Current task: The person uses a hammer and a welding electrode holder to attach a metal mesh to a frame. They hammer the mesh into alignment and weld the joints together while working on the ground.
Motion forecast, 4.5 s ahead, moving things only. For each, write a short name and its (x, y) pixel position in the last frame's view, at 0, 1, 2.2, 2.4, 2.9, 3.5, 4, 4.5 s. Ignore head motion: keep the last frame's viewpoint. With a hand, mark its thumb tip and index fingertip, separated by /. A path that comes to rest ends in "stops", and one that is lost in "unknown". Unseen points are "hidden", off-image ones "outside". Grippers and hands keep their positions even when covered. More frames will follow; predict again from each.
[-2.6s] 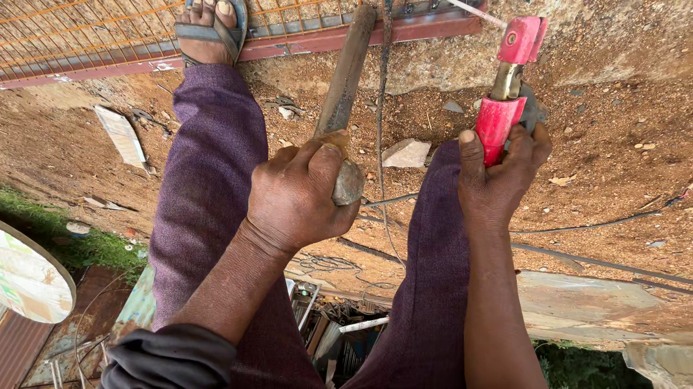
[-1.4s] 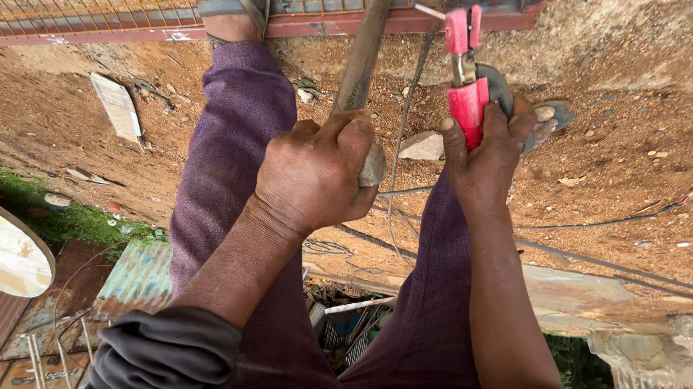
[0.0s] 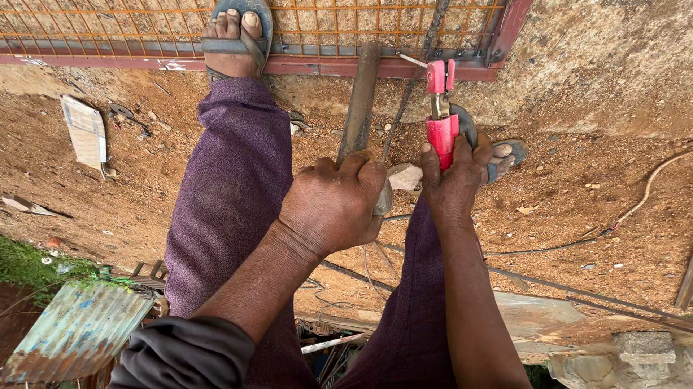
red welding electrode holder: (441, 113) (414, 133) (451, 136) (455, 126) (437, 133) stops
right hand: (427, 146)/(454, 136) (414, 167)/(437, 146) (440, 163)/(458, 137) (436, 159)/(458, 138) (423, 165)/(447, 148) stops

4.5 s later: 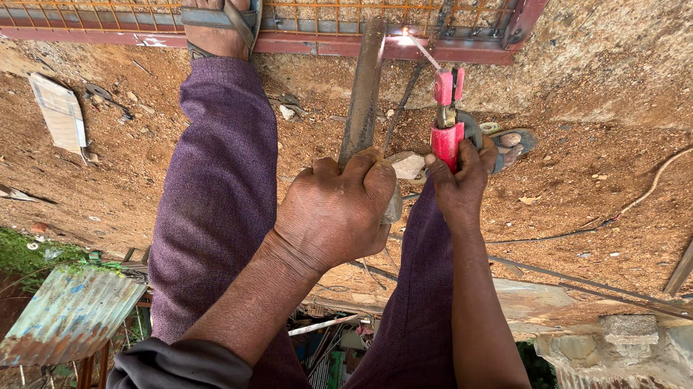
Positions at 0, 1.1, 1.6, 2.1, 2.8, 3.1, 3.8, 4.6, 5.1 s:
metal-handled sledgehammer: (361, 124) (358, 126) (357, 124) (356, 125) (357, 125) (353, 124) (334, 84) (269, 170) (318, 125)
red welding electrode holder: (447, 121) (470, 121) (451, 114) (450, 113) (449, 111) (452, 111) (535, 231) (426, 177) (422, 164)
left hand: (375, 208)/(376, 166) (370, 206)/(376, 169) (370, 211)/(374, 170) (370, 209)/(375, 167) (372, 206)/(375, 169) (371, 203)/(372, 171) (363, 139)/(363, 114) (273, 252)/(261, 220) (325, 190)/(320, 136)
right hand: (428, 156)/(449, 138) (446, 151)/(464, 136) (435, 150)/(457, 131) (434, 150)/(456, 130) (433, 148)/(451, 131) (438, 151)/(457, 135) (493, 252)/(502, 245) (398, 193)/(400, 189) (398, 185)/(407, 178)

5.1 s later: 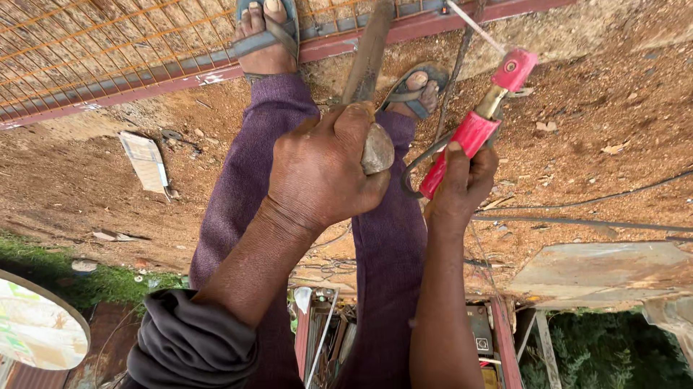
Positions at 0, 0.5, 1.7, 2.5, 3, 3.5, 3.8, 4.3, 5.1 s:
metal-handled sledgehammer: (361, 92) (369, 87) (386, 57) (388, 50) (385, 50) (385, 49) (384, 52) (386, 49) (380, 59)
red welding electrode holder: (482, 119) (493, 95) (444, 74) (441, 74) (437, 73) (454, 62) (451, 64) (443, 67) (492, 80)
left hand: (379, 162)/(365, 103) (380, 160)/(373, 105) (425, 138)/(395, 80) (432, 130)/(393, 70) (427, 129)/(389, 80) (414, 131)/(390, 80) (412, 128)/(390, 78) (414, 129)/(390, 76) (405, 141)/(382, 82)
right hand: (458, 148)/(466, 139) (469, 121)/(479, 123) (425, 117)/(448, 103) (424, 113)/(450, 98) (422, 113)/(449, 98) (431, 106)/(456, 93) (439, 108)/(461, 93) (431, 110)/(455, 97) (455, 117)/(467, 111)

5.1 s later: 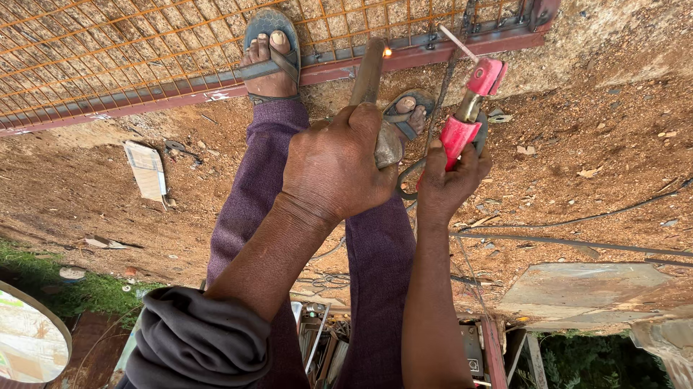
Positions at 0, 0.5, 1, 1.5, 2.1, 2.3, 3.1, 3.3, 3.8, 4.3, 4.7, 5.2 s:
metal-handled sledgehammer: (366, 95) (351, 121) (305, 142) (318, 123) (328, 130) (330, 133) (320, 133) (319, 134) (317, 131) (349, 209) (474, 156) (442, 151)
red welding electrode holder: (466, 115) (457, 118) (442, 115) (430, 109) (412, 98) (409, 99) (406, 107) (406, 106) (570, 133) (552, 108) stops
left hand: (387, 165)/(368, 114) (367, 186)/(352, 140) (325, 209)/(307, 179) (339, 193)/(325, 147) (352, 203)/(342, 160) (352, 208)/(344, 167) (345, 207)/(334, 160) (345, 205)/(333, 161) (342, 208)/(329, 169) (312, 275)/(323, 240) (345, 232)/(341, 192) (344, 241)/(343, 229)
right hand: (434, 144)/(445, 140) (431, 147)/(443, 143) (423, 148)/(434, 142) (412, 142)/(425, 134) (396, 127)/(412, 132) (392, 131)/(400, 129) (392, 138)/(404, 137) (393, 138)/(402, 136) (587, 135)/(567, 124) (364, 225)/(333, 171) (413, 177)/(431, 174) (376, 148)/(383, 146)

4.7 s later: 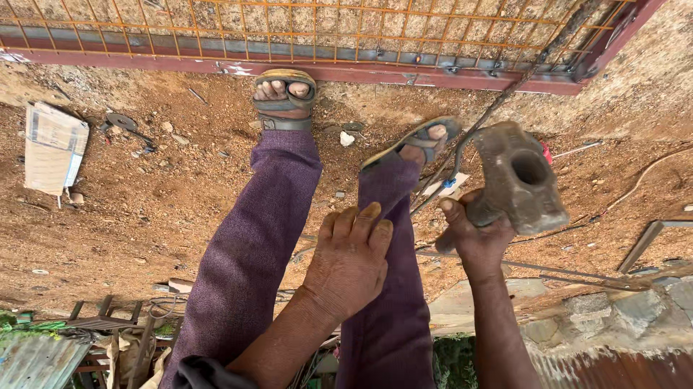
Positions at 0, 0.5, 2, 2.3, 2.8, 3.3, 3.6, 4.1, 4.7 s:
metal-handled sledgehammer: (507, 189) (497, 183) (493, 145) (403, 96) (389, 77) (371, 101) (443, 160) (412, 131) (342, 194)
left hand: (386, 258)/(389, 215) (381, 268)/(382, 255) (381, 267)/(383, 255) (386, 261)/(386, 253) (386, 259)/(387, 253) (389, 261)/(390, 256) (383, 261)/(383, 255) (363, 255)/(365, 248) (300, 174)/(294, 159)
right hand: (439, 201)/(457, 200) (417, 170)/(422, 168) (418, 156)/(432, 150) (383, 124)/(390, 118) (368, 110)/(373, 96) (356, 127)/(368, 108) (374, 134)/(381, 130) (353, 113)/(364, 108) (355, 184)/(368, 172)

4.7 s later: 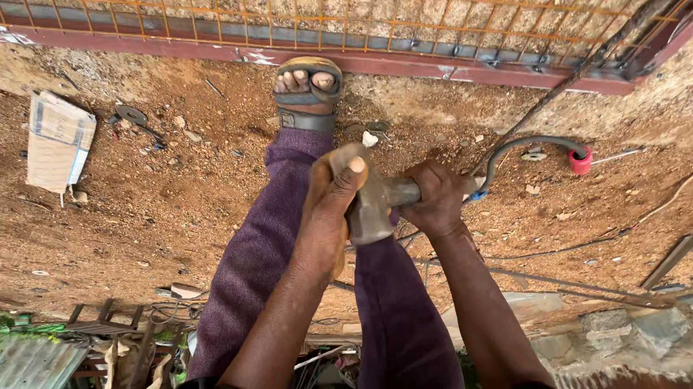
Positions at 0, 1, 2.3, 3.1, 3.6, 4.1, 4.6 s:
metal-handled sledgehammer: (384, 194) (413, 147) (392, 122) (391, 113) (389, 113) (385, 111) (380, 108)
red welding electrode holder: (580, 161) (560, 182) (479, 124) (469, 126) (465, 124) (467, 121) (465, 116)
left hand: (350, 169)/(338, 156) (411, 202)/(392, 166) (439, 199)/(408, 145) (440, 204)/(410, 141) (435, 200)/(405, 139) (437, 198)/(402, 137) (434, 191)/(395, 130)
right hand: (392, 186)/(408, 173) (592, 174)/(581, 172) (447, 156)/(467, 147) (440, 161)/(470, 149) (439, 162)/(471, 149) (442, 160)/(474, 145) (444, 158)/(476, 142)

